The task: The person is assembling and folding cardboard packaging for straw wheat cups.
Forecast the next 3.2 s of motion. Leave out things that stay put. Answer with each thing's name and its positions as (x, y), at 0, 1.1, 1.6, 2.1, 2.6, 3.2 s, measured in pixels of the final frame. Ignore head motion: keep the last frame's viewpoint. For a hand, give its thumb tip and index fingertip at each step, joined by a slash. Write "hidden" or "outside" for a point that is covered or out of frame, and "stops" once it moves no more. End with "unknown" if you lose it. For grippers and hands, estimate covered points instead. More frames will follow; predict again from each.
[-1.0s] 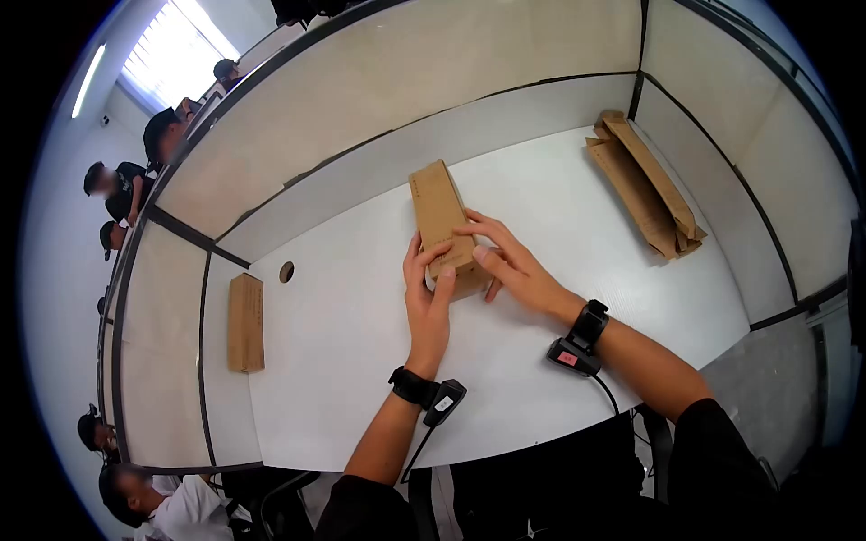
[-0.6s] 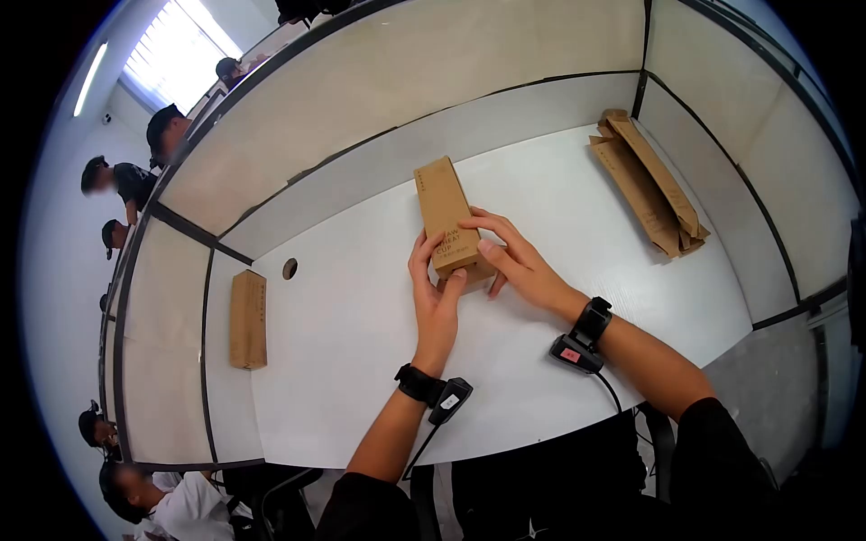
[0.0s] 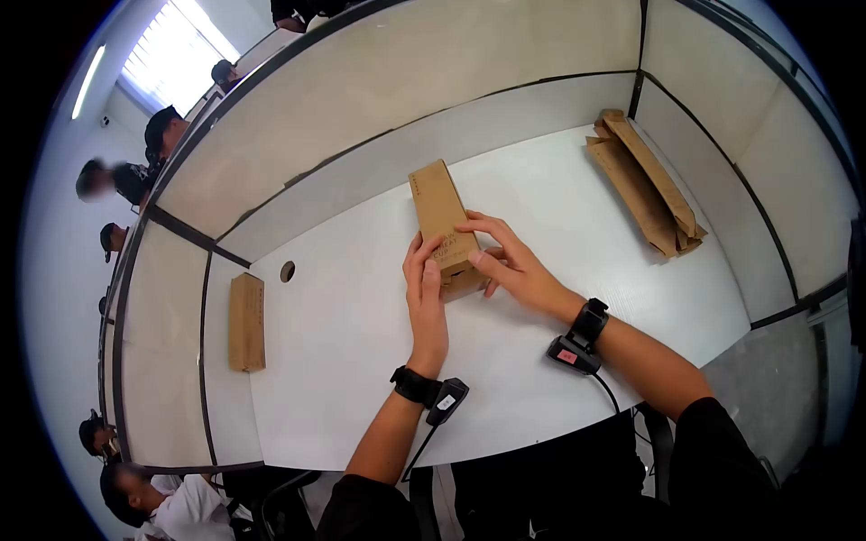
long brown cardboard box with a green side: (444, 226) (295, 312) (277, 334) (306, 283) (258, 308) (260, 307)
left hand: (433, 262)/(434, 236) (492, 285)/(501, 284) (342, 260)/(312, 252) (363, 282)/(356, 261) (273, 333)/(266, 300) (270, 271)/(254, 256)
right hand: (476, 255)/(461, 224) (492, 227)/(475, 236) (488, 242)/(476, 247) unknown

